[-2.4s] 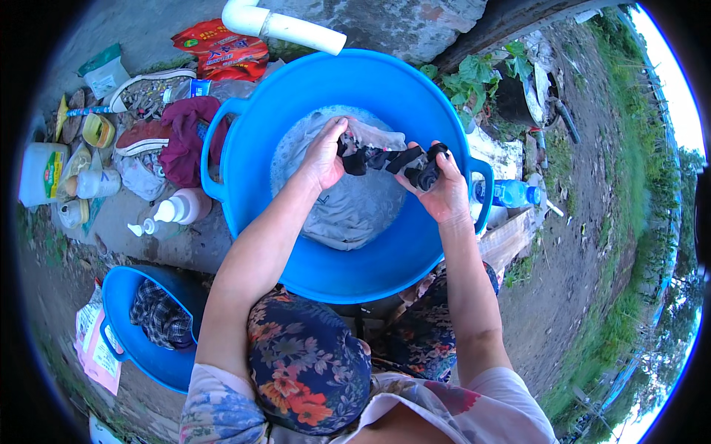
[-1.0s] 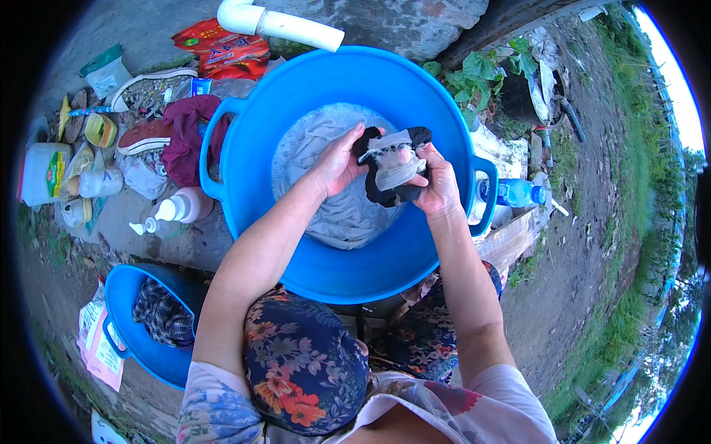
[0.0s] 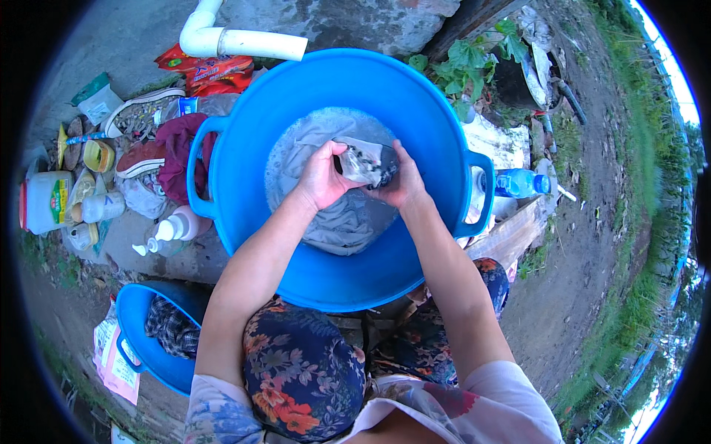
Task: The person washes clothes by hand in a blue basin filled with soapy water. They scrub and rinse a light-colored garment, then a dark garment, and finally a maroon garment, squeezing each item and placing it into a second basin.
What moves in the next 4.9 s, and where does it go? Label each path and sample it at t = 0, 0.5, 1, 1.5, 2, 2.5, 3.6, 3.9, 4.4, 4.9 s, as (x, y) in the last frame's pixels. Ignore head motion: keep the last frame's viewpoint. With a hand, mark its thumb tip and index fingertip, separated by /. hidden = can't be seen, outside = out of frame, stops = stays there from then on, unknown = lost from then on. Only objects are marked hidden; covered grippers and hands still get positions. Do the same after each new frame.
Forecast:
small black and gray garment: (368, 164) (341, 168) (366, 169) (334, 147) (368, 173) (361, 165) (355, 153) (336, 151) (350, 161) (364, 171)
left hand: (342, 145)/(360, 139) (339, 158)/(353, 167) (364, 165)/(367, 169) (347, 150)/(358, 155) (363, 165)/(373, 167) (354, 154)/(365, 155) (351, 152)/(358, 152) (348, 157)/(358, 160) (348, 159)/(362, 163) (357, 160)/(370, 164)
right hand: (391, 145)/(376, 151) (328, 181)/(338, 180) (382, 151)/(388, 143) (344, 162)/(345, 155) (391, 151)/(395, 144) (363, 153)/(363, 145) (345, 172)/(342, 162) (346, 159)/(347, 152) (331, 175)/(333, 168) (376, 142)/(376, 138)

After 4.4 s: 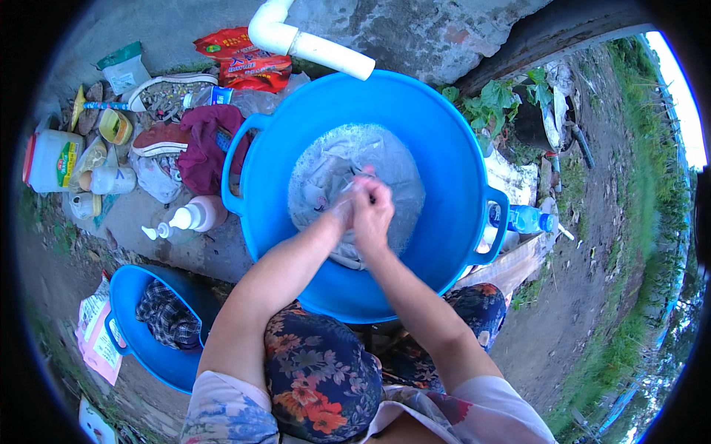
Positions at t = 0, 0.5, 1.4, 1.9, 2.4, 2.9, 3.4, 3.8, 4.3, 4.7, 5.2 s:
small black and gray garment: (378, 178) (390, 190) (368, 183) (388, 189) (362, 174) (392, 190) (383, 184) (385, 186) (387, 184) (388, 183) (366, 167)
left hand: (373, 176)/(385, 181) (382, 178)/(394, 184) (371, 164)/(386, 164) (381, 181)/(389, 180) (363, 158)/(377, 162) (382, 180)/(390, 180) (380, 164)/(391, 160) (390, 156)/(393, 139) (403, 159)/(410, 178) (358, 162)/(376, 176) (377, 177)/(381, 177)
right hand: (357, 189)/(360, 183) (402, 164)/(403, 160) (363, 183)/(362, 176) (401, 171)/(407, 164) (358, 189)/(356, 180) (410, 161)/(411, 159) (391, 168)/(391, 159) (399, 171)/(387, 159) (414, 163)/(393, 166) (394, 180)/(397, 173) (375, 180)/(377, 175)

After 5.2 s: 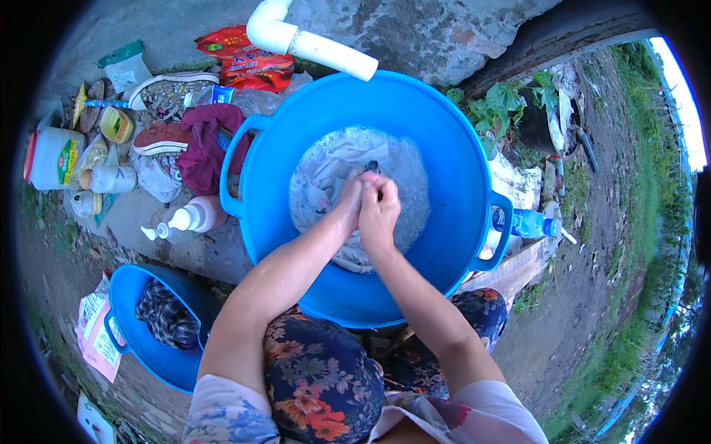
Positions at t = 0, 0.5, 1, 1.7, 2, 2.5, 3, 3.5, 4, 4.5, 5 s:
small black and gray garment: (372, 170) (406, 184) (386, 172) (388, 199) (390, 190) (398, 222) (412, 283) (157, 370) hidden hidden hidden
light gray garment with pink print: (336, 186) (336, 186) (336, 186) (336, 186) (336, 186) (336, 186) (336, 186) (336, 186) (353, 212) (386, 195) (352, 190)
left hand: (383, 179)/(387, 179) (388, 184)/(398, 184) (387, 177)/(396, 181) (385, 175)/(397, 178) (385, 178)/(390, 179) (446, 191)/(439, 193) (440, 176)/(444, 178) (146, 343)/(141, 314) (318, 212)/(337, 176) (368, 234)/(359, 177) (348, 218)/(352, 194)
right hand: (381, 182)/(383, 177) (397, 180)/(396, 175) (380, 178)/(381, 174) (395, 174)/(393, 168) (394, 174)/(395, 166) (459, 178)/(418, 171) (439, 188)/(417, 182) (393, 236)/(397, 219) (377, 231)/(374, 209) (410, 159)/(419, 150) (338, 179)/(346, 177)

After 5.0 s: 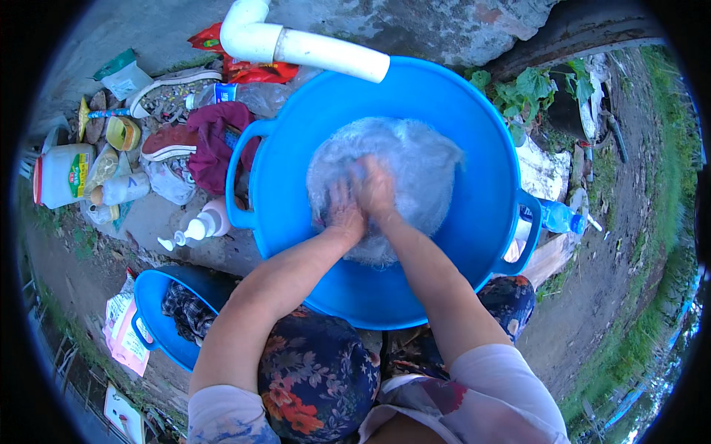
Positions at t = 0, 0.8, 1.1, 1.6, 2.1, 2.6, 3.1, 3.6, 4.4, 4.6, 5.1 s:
light gray garment with pink print: (367, 178) (373, 186) (373, 180) (351, 173) (350, 180) (347, 188) (395, 181) (372, 202) (367, 177) (391, 156) (355, 182)
left hand: (364, 208)/(367, 182) (364, 216)/(361, 177) (371, 213)/(367, 177) (361, 211)/(364, 184) (356, 202)/(364, 181) (365, 207)/(365, 179) (370, 158)/(362, 132) (364, 213)/(359, 184) (364, 197)/(367, 169) (378, 209)/(374, 172) (367, 214)/(373, 195)
right hand: (350, 170)/(359, 167) (376, 199)/(387, 189) (369, 159)/(374, 147) (352, 168)/(360, 150) (350, 184)/(357, 172) (347, 194)/(350, 182) (428, 197)/(429, 197) (374, 195)/(382, 184) (359, 148)/(362, 141) (406, 130)/(405, 125) (350, 171)/(358, 164)

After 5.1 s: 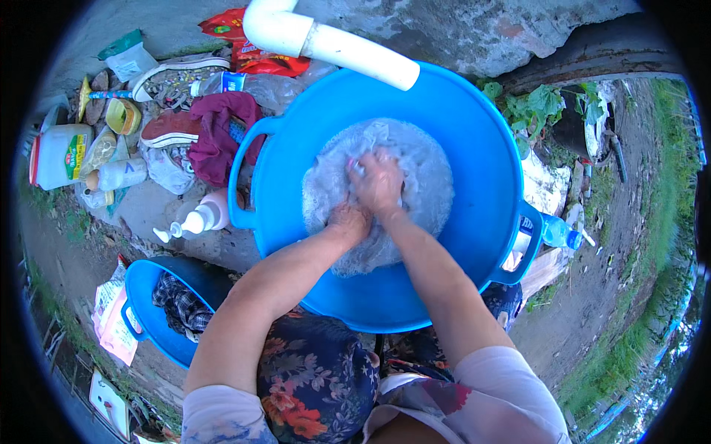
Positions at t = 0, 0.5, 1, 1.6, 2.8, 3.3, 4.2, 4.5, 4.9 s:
light gray garment with pink print: (355, 183) (350, 188) (367, 182) (368, 179) (348, 182) (349, 181) (370, 175) (382, 191) (383, 173)
left hand: (366, 217)/(373, 198) (371, 219)/(373, 193) (371, 217)/(376, 186) (368, 222)/(365, 186) (363, 213)/(361, 181) (367, 210)/(361, 177) (378, 224)/(369, 185) (374, 217)/(362, 182) (373, 216)/(359, 179)
right hand: (353, 172)/(361, 166) (352, 176)/(356, 170) (379, 150)/(386, 141) (365, 194)/(375, 191) (349, 172)/(355, 162) (362, 182)/(362, 174) (359, 171)/(372, 166) (378, 194)/(385, 188) (384, 148)/(392, 135)

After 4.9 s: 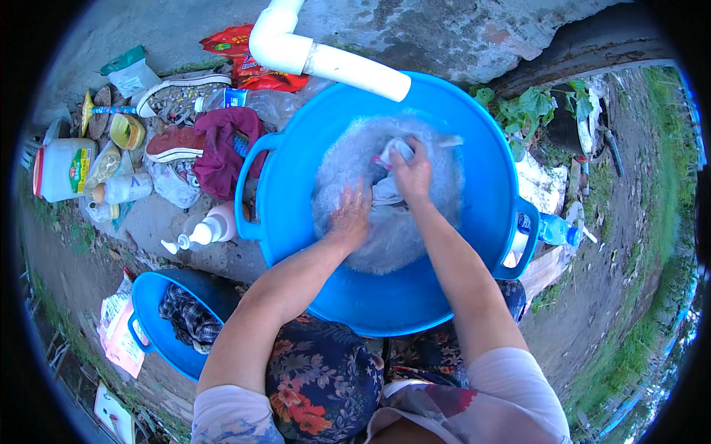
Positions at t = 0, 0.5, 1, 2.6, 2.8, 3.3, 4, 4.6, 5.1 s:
light gray garment with pink print: (387, 183) (387, 191) (398, 192) (387, 186) (405, 188) (392, 200) (360, 206) (394, 202) (408, 181)
left hand: (377, 225)/(363, 190) (374, 214)/(378, 189) (392, 234)/(383, 187) (374, 208)/(373, 181) (395, 230)/(397, 188) (378, 229)/(369, 186) (379, 228)/(375, 205) (374, 192)/(390, 178) (384, 204)/(391, 184)
right hand: (387, 159)/(394, 146) (394, 148)/(401, 150) (406, 159)/(419, 147) (394, 150)/(398, 147) (420, 162)/(417, 167) (394, 177)/(396, 175) (373, 204)/(376, 193) (376, 227)/(349, 202) outside/(270, 424)

